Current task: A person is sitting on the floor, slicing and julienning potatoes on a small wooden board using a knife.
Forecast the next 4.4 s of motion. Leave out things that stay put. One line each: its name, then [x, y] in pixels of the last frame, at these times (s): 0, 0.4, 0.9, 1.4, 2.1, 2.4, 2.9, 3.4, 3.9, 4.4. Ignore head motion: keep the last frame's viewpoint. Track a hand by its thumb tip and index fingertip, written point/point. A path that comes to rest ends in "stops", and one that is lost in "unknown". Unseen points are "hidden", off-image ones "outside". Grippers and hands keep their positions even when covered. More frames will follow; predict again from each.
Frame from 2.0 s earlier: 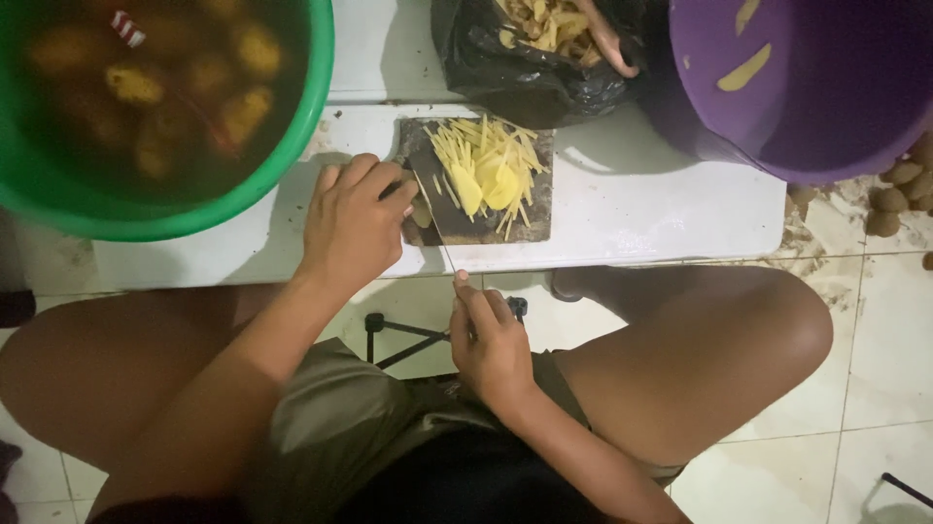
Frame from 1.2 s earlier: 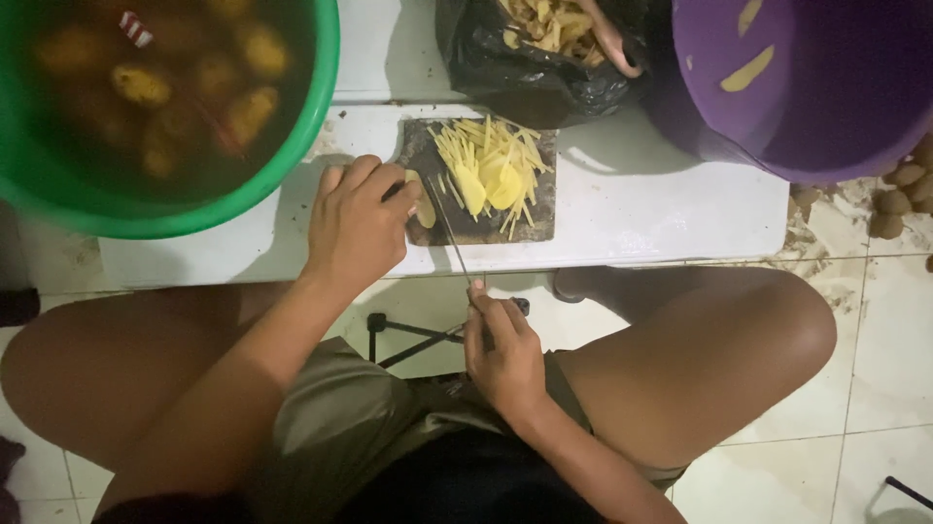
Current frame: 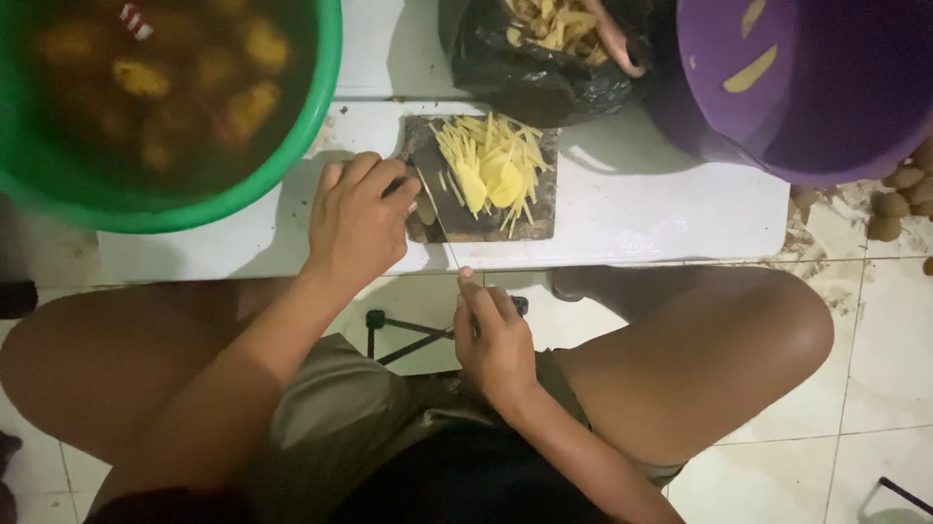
thin-bladed kitchen knife: [448, 243] [466, 246] [449, 246] [448, 245] [457, 243] [456, 247] [447, 244] [446, 242] [460, 246] [447, 244]
right hand: [466, 300]/[461, 281] [484, 307]/[478, 290] [468, 308]/[464, 288] [469, 308]/[462, 279] [477, 308]/[473, 290] [473, 305]/[469, 288] [467, 306]/[461, 288] [464, 302]/[460, 287] [477, 306]/[473, 292] [468, 307]/[462, 290]

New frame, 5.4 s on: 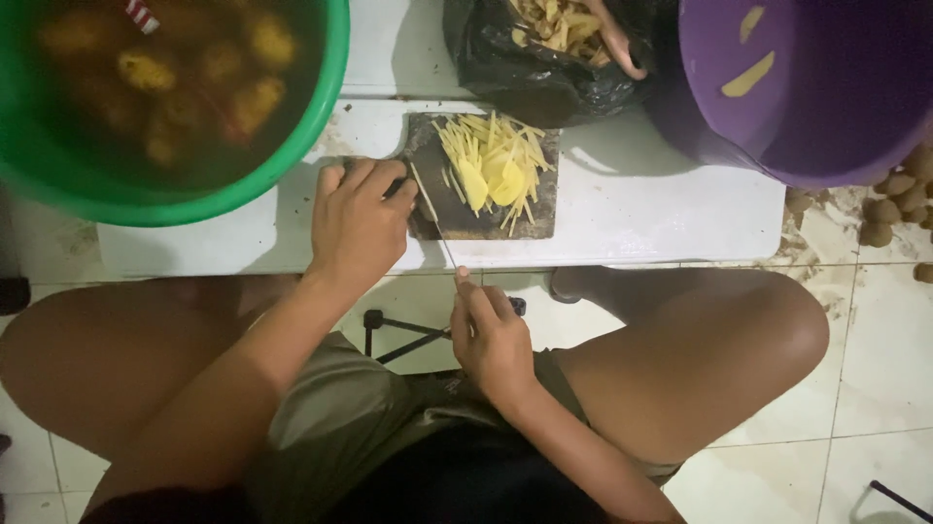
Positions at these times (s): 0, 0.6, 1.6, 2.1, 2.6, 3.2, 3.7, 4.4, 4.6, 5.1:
right hand: [462, 301]/[458, 283] [478, 306]/[474, 294] [463, 304]/[459, 288] [477, 311]/[472, 293] [468, 312]/[462, 297] [465, 310]/[457, 292] [459, 301]/[453, 286] [470, 308]/[464, 294] stops

